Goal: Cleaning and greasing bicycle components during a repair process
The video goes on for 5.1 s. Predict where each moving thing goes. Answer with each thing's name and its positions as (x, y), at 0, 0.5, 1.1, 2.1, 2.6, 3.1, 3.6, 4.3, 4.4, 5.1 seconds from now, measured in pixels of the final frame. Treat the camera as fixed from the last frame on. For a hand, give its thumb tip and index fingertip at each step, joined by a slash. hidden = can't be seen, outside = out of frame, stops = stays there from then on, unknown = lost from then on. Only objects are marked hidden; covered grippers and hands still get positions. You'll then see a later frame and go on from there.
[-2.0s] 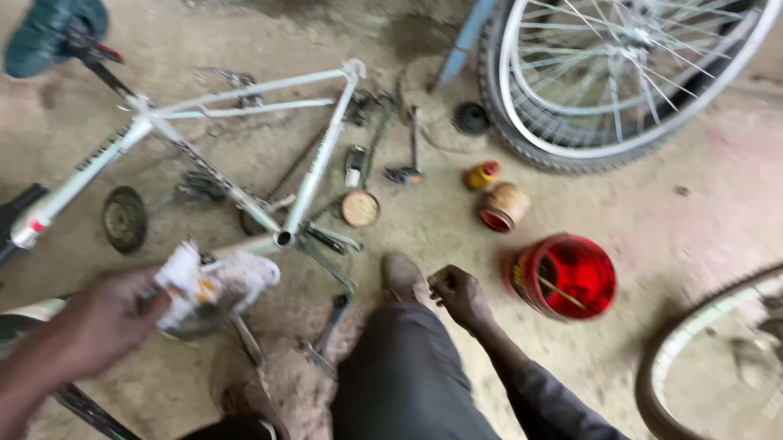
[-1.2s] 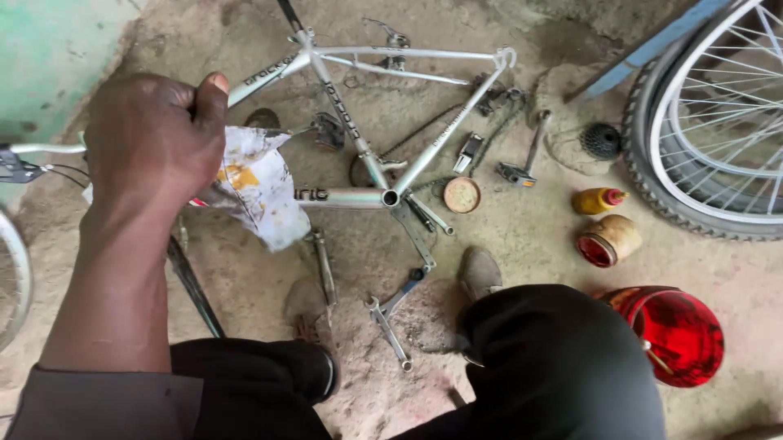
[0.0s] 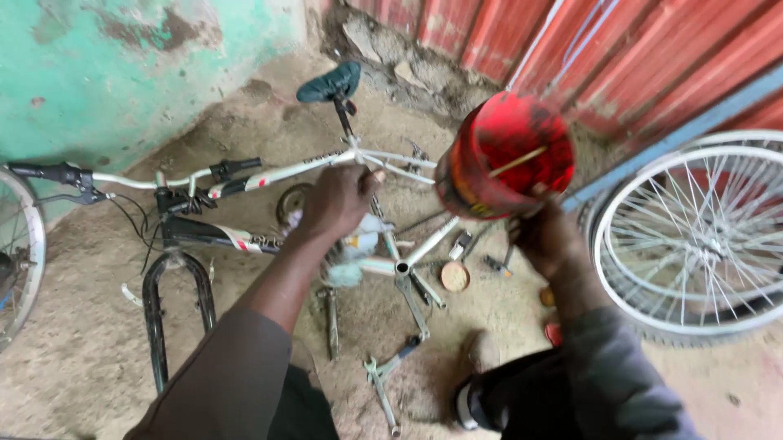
red plastic bucket: (508, 156) (433, 150) (447, 181) (499, 287) (379, 303) stops
stained white rag: (349, 248) (382, 275) (373, 290) (338, 299) (297, 297) (269, 322) (238, 297) stops
yellow toothbrush: (516, 163) (431, 152) (448, 188) (502, 302) (389, 308) (378, 299) stops
round tan jar lid: (455, 276) (455, 276) (455, 276) (455, 276) (455, 276) (455, 276) (455, 276) (455, 276) (455, 276) (486, 291)
small dark metal bearing cup: (412, 341) (412, 341) (412, 341) (412, 341) (412, 341) (428, 348) (405, 302) (354, 199) (352, 196) (373, 203)
left hand: (376, 177)/(364, 195) (394, 189)/(382, 209) (406, 220)/(387, 239) (375, 259)/(371, 263) (326, 266)/(320, 265) (274, 290)/(269, 286) (366, 234)/(359, 256) (353, 196)/(351, 191) (353, 195)/(351, 190) (373, 202)/(374, 193)
right hand: (538, 185)/(533, 213) (447, 209)/(439, 214) (470, 212)/(463, 222) (487, 310)/(493, 321) (391, 332)/(385, 343) (422, 359)/(425, 347) (400, 250)/(415, 245) (413, 282)/(423, 284) (434, 293)/(436, 290) (470, 285)/(505, 287)

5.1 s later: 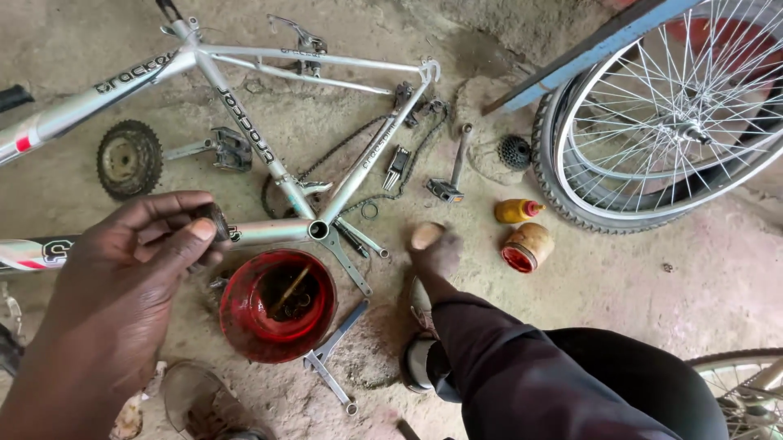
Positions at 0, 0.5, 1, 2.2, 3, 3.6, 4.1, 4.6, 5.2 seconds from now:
yellow toothbrush: (291, 290) (291, 290) hidden (278, 306) (197, 346) (208, 327) (219, 315) (224, 298) (221, 294)
round tan jar lid: (427, 237) (477, 302) (477, 302) hidden hidden hidden hidden hidden hidden
small dark metal bearing cup: (213, 225) outside outside hidden outside outside outside outside outside
left hand: (205, 236)/(208, 208) (169, 208)/(158, 181) (118, 214)/(92, 172) (104, 380)/(86, 319) (134, 333)/(182, 312) (143, 315)/(194, 332) (159, 309)/(200, 329) (162, 298)/(199, 323) (167, 290)/(201, 297)
right hand: (408, 229)/(448, 222) (369, 230)/(369, 220) (305, 279)/(304, 281) (328, 320)/(316, 296) (233, 378)/(237, 342) (244, 331)/(229, 317) (256, 323)/(243, 317) (262, 297)/(236, 290) (247, 309)/(232, 299)

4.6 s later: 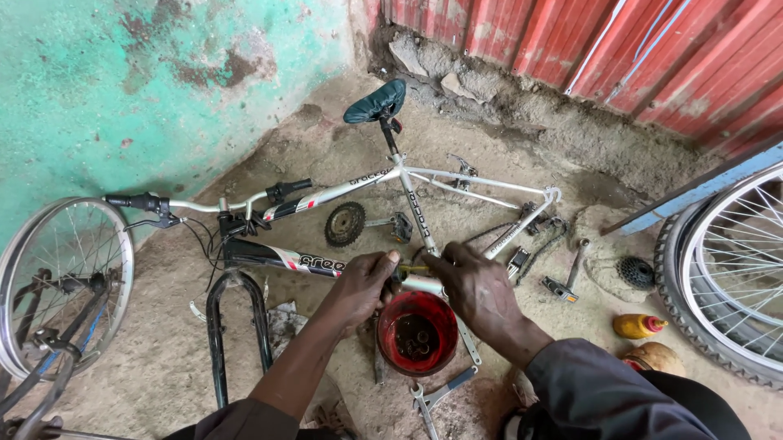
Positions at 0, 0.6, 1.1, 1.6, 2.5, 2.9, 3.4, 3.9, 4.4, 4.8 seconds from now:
yellow toothbrush: (416, 268) (414, 267) (408, 272) (408, 268) (404, 271) (411, 262) (407, 283) (401, 270) (406, 276) (409, 277)
small dark metal bearing cup: (396, 274) (393, 276) (387, 267) (387, 263) (387, 271) (392, 272) (387, 278) (381, 285) (383, 282) (389, 289)
left hand: (392, 255)/(398, 279) (393, 254)/(401, 268) (394, 258)/(402, 254) (391, 265)/(401, 254) (390, 252)/(396, 254) (393, 250)/(396, 269) (393, 252)/(383, 275) (389, 252)/(398, 275) (389, 263)/(393, 263) (398, 256)/(398, 292)
right hand: (442, 265)/(426, 263) (431, 271)/(420, 269) (424, 286)/(418, 284) (426, 287)/(420, 283) (417, 279)/(420, 281) (424, 269)/(427, 269) (416, 289)/(419, 284) (425, 273)/(418, 265) (418, 284)/(418, 276) (425, 275)/(426, 272)

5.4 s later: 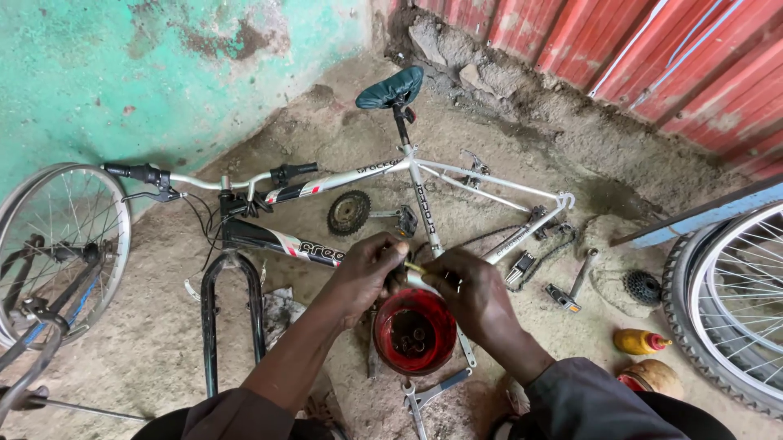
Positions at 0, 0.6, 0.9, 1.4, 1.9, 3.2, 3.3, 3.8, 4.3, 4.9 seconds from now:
right hand: (425, 275)/(427, 274) (434, 266)/(435, 266) (426, 275)/(426, 274) (438, 265)/(440, 263) (436, 265)/(435, 264) (439, 261)/(443, 263) (439, 259)/(443, 262) (434, 264)/(439, 266) (427, 276)/(428, 276) (426, 271)/(428, 273)

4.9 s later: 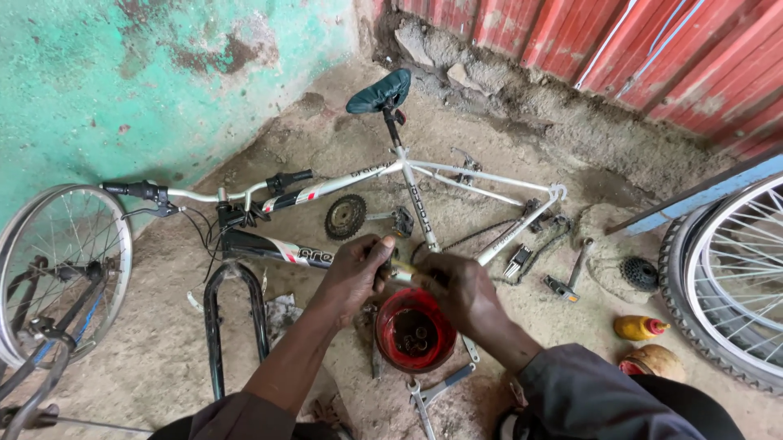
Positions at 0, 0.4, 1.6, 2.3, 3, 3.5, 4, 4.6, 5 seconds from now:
left hand: (391, 239)/(390, 264) (391, 243)/(392, 262) (390, 252)/(391, 272) (384, 244)/(388, 263) (388, 242)/(385, 265) (390, 244)/(389, 265) (388, 244)/(388, 263) (386, 243)/(389, 260) (390, 251)/(397, 249)

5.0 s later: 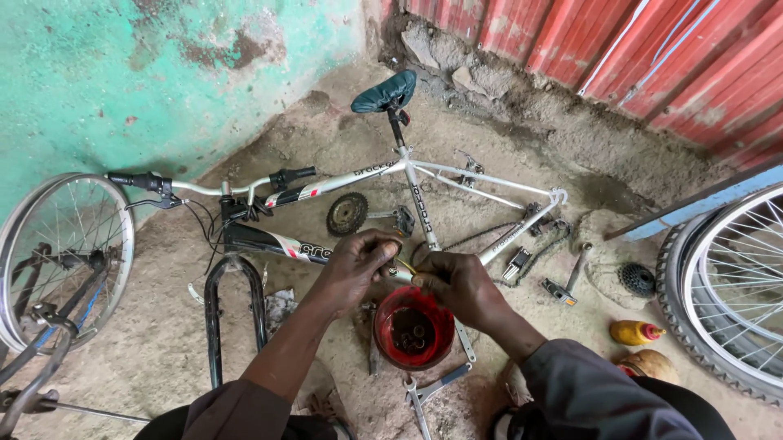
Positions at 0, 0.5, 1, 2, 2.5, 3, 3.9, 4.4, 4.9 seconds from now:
left hand: (393, 245)/(400, 245) (392, 245)/(399, 240) (391, 245)/(398, 242) (388, 240)/(396, 260) (389, 244)/(395, 264) (391, 240)/(401, 253) (392, 242)/(398, 246) (388, 242)/(397, 248) (388, 238)/(396, 255)
right hand: (415, 276)/(415, 279) (423, 268)/(430, 265) (421, 274)/(423, 275) (419, 271)/(422, 273) (421, 273)/(421, 274) (416, 274)/(417, 273) (426, 262)/(431, 259) (416, 272)/(420, 274) (425, 261)/(430, 269)

